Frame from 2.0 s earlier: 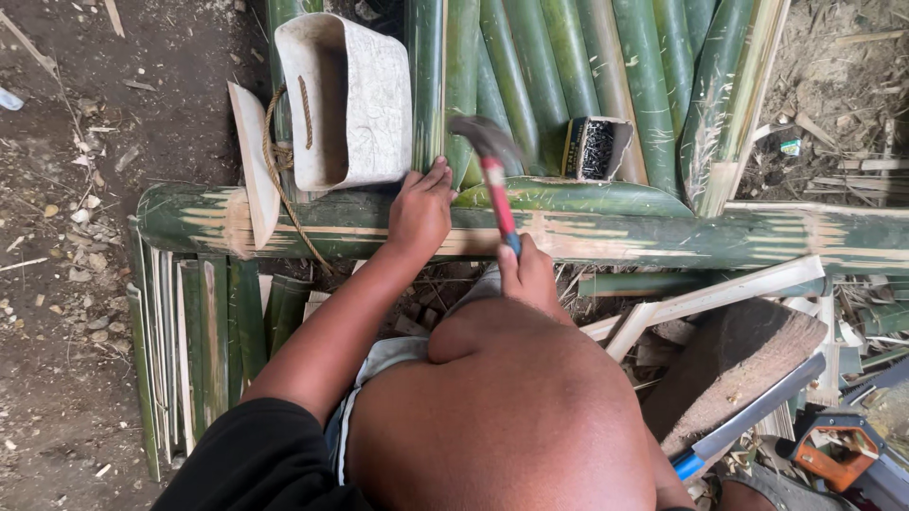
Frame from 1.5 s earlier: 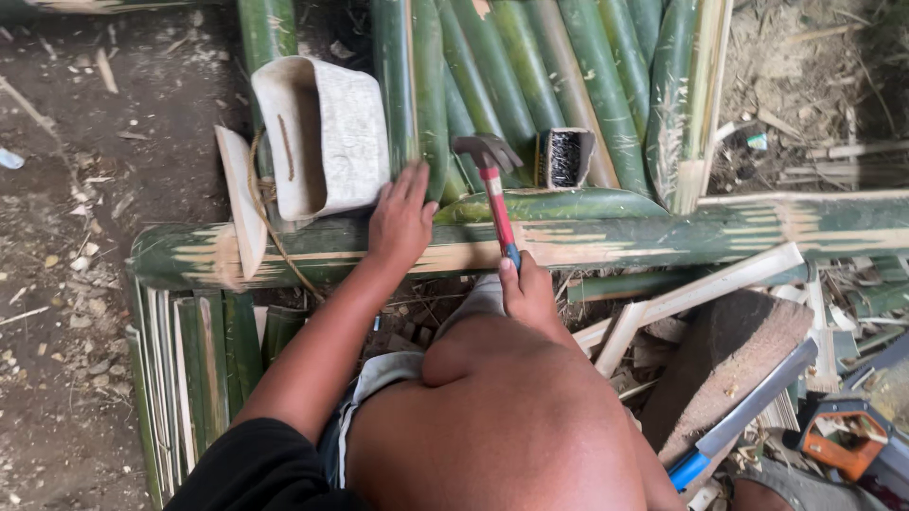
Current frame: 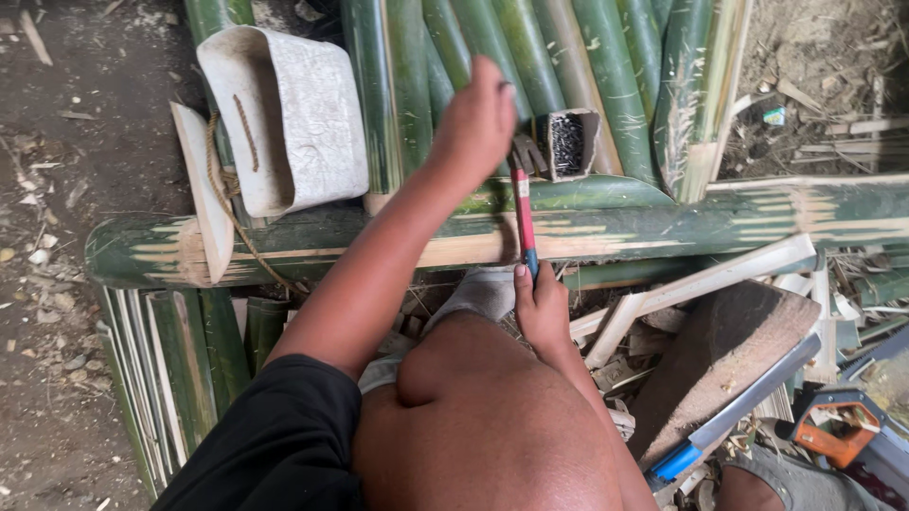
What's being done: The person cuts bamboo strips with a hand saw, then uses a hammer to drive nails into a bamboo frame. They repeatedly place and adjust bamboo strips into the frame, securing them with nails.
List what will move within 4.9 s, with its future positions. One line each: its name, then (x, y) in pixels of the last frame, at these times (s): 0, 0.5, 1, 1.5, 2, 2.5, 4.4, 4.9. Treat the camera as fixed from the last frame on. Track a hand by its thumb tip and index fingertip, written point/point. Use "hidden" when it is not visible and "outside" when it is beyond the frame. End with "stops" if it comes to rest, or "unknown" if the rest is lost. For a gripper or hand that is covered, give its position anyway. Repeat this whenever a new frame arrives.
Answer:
red-handled claw hammer: (523, 210) (490, 167) (470, 133) (557, 138) (468, 129) (486, 134) hidden (510, 151)
curved green bamboo offcut: (632, 273) (632, 273) (632, 273) (632, 273) (632, 273) (632, 273) (790, 245) (783, 307)
left hand: (507, 86)/(500, 87) (399, 67)/(397, 52) (409, 72)/(405, 61) (399, 79)/(393, 26) (400, 75)/(388, 17) (398, 82)/(379, 18) (705, 263)/(677, 229) (715, 327)/(726, 302)
right hand: (523, 264)/(530, 277) (482, 229)/(490, 245) (456, 204)/(463, 220) (484, 201)/(481, 210) (470, 196)/(476, 213) (464, 195)/(472, 212) (770, 333)/(817, 328) (701, 304)/(720, 324)

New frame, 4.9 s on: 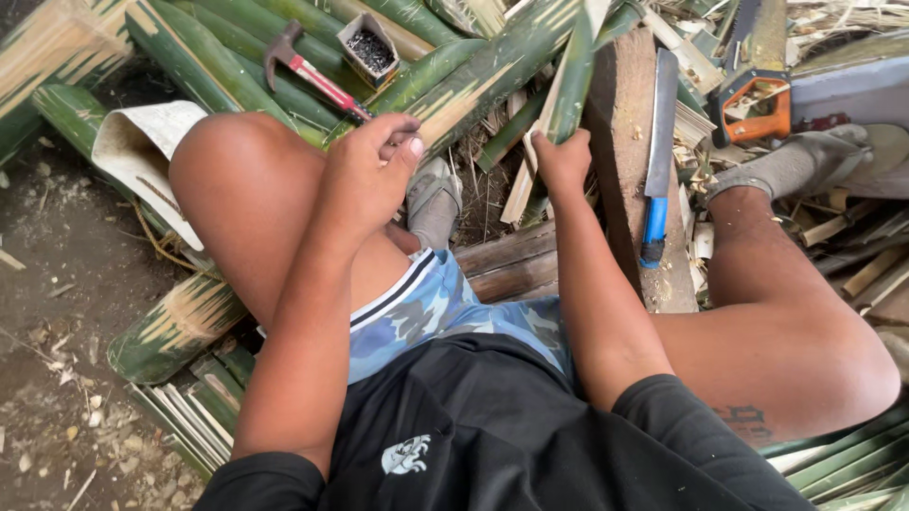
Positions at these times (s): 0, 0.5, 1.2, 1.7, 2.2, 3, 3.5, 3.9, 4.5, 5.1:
white plastic container with rope handle: (145, 159) (145, 159) (155, 255) (372, 142) (490, 135) (696, 193) (685, 195) (707, 234) stops
small cardboard box of nails: (369, 50) (369, 50) (310, 98) (386, 142) (491, 169) (619, 202) (691, 220) hidden hidden hidden
curved green bamboo offcut: (574, 78) (545, 197) stops
left hand: (420, 143)/(415, 120) (112, 253)/(105, 233) (253, 303)/(257, 302) (401, 227)/(401, 238) (486, 221)/(484, 219) (415, 269)/(418, 264) (521, 259)/(517, 259) (437, 175)/(433, 165) (317, 191)/(283, 169) (284, 270)/(265, 260)
right hand: (534, 133)/(569, 133) (332, 171)/(327, 136) (310, 139)/(301, 123) (378, 169)/(380, 159) (509, 180)/(517, 177) (716, 239)/(713, 227) (703, 231)/(704, 226) (716, 195)/(737, 180) (426, 278)/(428, 256) (452, 220)/(467, 221)

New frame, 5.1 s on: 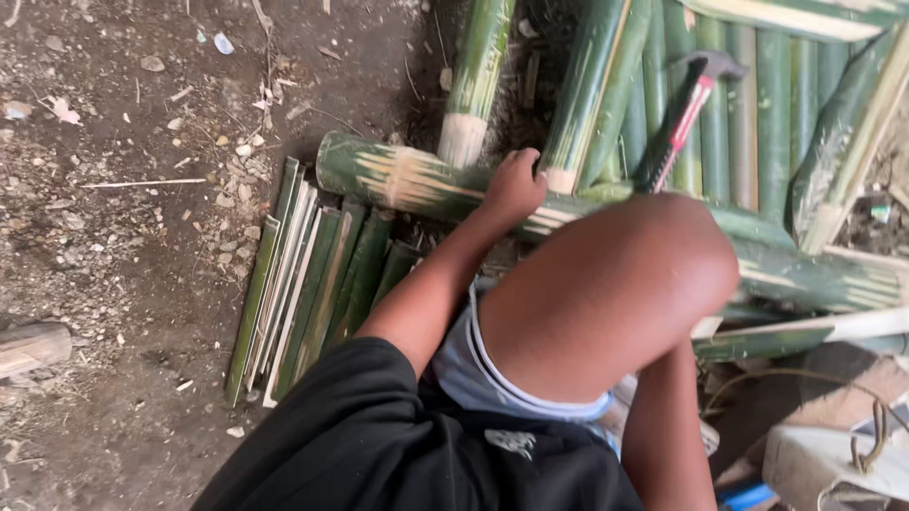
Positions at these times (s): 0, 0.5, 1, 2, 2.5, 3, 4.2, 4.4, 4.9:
bamboo frame with slatted panel: (739, 128) (739, 128) (739, 128) (739, 128) (739, 128) (736, 147) (519, 61) (526, 37) (577, 65)
left hand: (541, 171)/(531, 149) (479, 105)/(486, 117) (517, 98)/(504, 106) (551, 138)/(524, 99) (562, 167)/(527, 126) (543, 115)/(530, 118) outside/(303, 8) outside (620, 157)/(602, 154)
right hand: (662, 268)/(654, 277) (706, 273)/(683, 279) (759, 270)/(728, 274) outside/(907, 491) (867, 369)/(860, 368) (731, 290)/(730, 295) (592, 222)/(566, 237) (580, 258)/(567, 264) (714, 227)/(728, 197)

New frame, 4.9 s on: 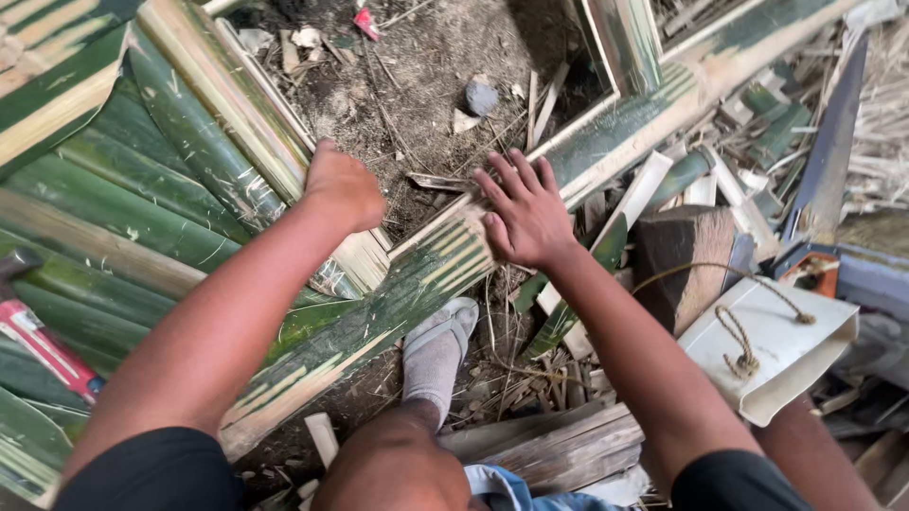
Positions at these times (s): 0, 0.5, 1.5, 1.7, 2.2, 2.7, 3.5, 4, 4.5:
bamboo frame with slatted panel: (213, 199) (204, 218) (188, 288) (181, 292) (154, 292) (251, 253) stops
bundle of green and pale bamboo strips: hidden hidden hidden hidden outside outside outside (83, 402) (103, 424)
left hand: (365, 204)/(352, 207) (363, 218)/(341, 223) (402, 260)/(390, 261) (401, 272)/(389, 275) (372, 311)/(361, 289) (248, 453)/(213, 452) outside (131, 352)/(79, 355) (96, 392)/(71, 395)
right hand: (492, 217)/(489, 172) (479, 232)/(473, 192) (458, 214)/(476, 222) (459, 223)/(474, 231) (419, 245)/(426, 235) outside outside/(213, 487) (214, 426)/(213, 405) (229, 428)/(228, 408)

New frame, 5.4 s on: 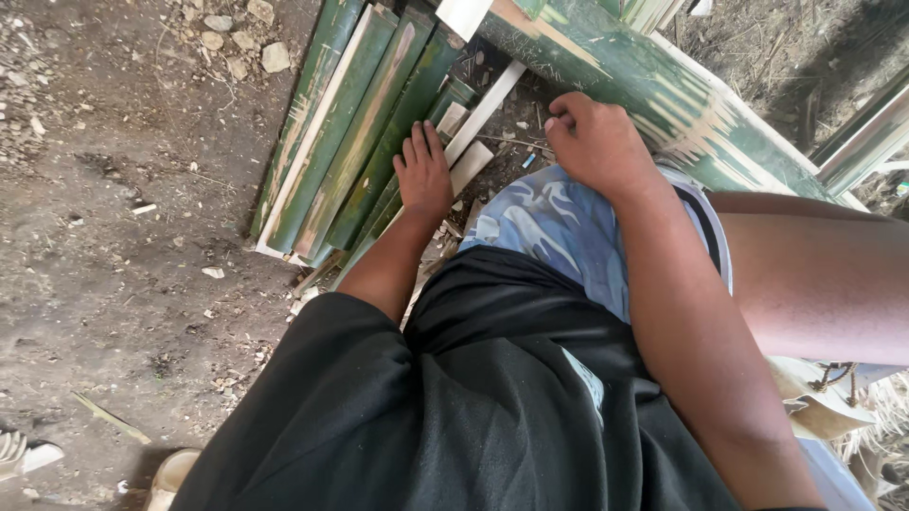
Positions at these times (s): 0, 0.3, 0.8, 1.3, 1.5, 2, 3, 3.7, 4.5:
small bunch of split bamboo strips: (440, 149) (448, 139) (438, 154) (612, 6) (639, 30) outside hidden hidden hidden
wide green bamboo slat: hidden hidden hidden outside (595, 86) (699, 47) hidden hidden hidden
handful of green bamboo slats: (381, 142) (381, 142) (381, 142) (381, 142) (381, 142) (381, 142) (381, 142) (381, 142) (484, 110)
left hand: (436, 168)/(425, 120) (446, 171)/(436, 134) (424, 192)/(411, 158) (560, 73)/outside outside outside unknown
right hand: (554, 122)/(556, 108) (552, 117)/(554, 105) (562, 105)/(570, 98) (769, 32)/(853, 31) (576, 79)/(621, 26) (711, 25)/(691, 32) (574, 93)/(590, 68) (549, 141)/(557, 119) (582, 101)/(594, 77)

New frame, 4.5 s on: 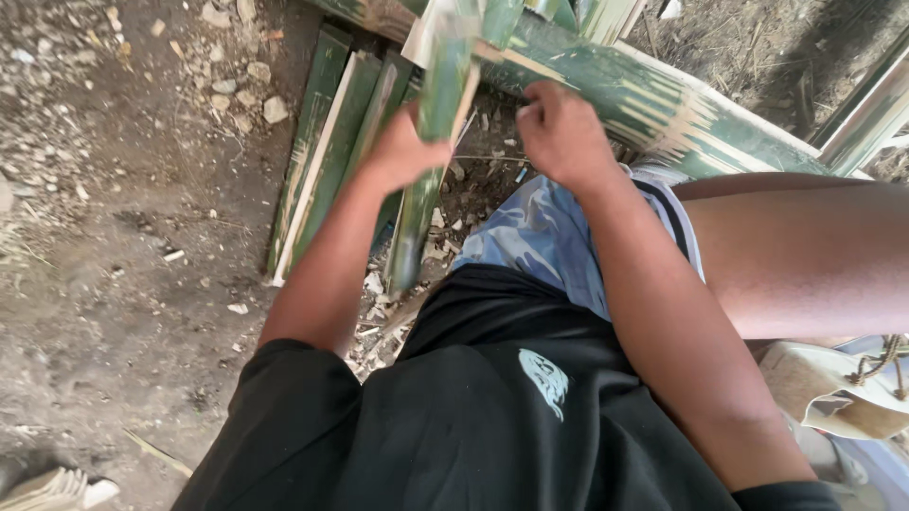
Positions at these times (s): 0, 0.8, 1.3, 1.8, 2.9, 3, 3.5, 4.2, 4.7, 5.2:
handful of green bamboo slats: (433, 135) (481, 76) (528, 19) outside outside outside outside hidden hidden hidden
bunch of green bamboo slats: (327, 163) (327, 163) (327, 163) hidden (340, 163) (346, 156) (314, 60) outside (401, 35) (401, 35)
dark green bamboo slats: hidden hidden hidden hidden (408, 139) (408, 139) (408, 139) (408, 139) (371, 149) (376, 172)
right hand: (520, 114)/(530, 91) (466, 162)/(467, 169) (477, 119)/(502, 81) (479, 117)/(513, 67) (470, 164)/(475, 132) (469, 165)/(474, 132) (477, 147)/(482, 116) (491, 127)/(500, 91) (470, 164)/(472, 134) (473, 158)/(477, 129)

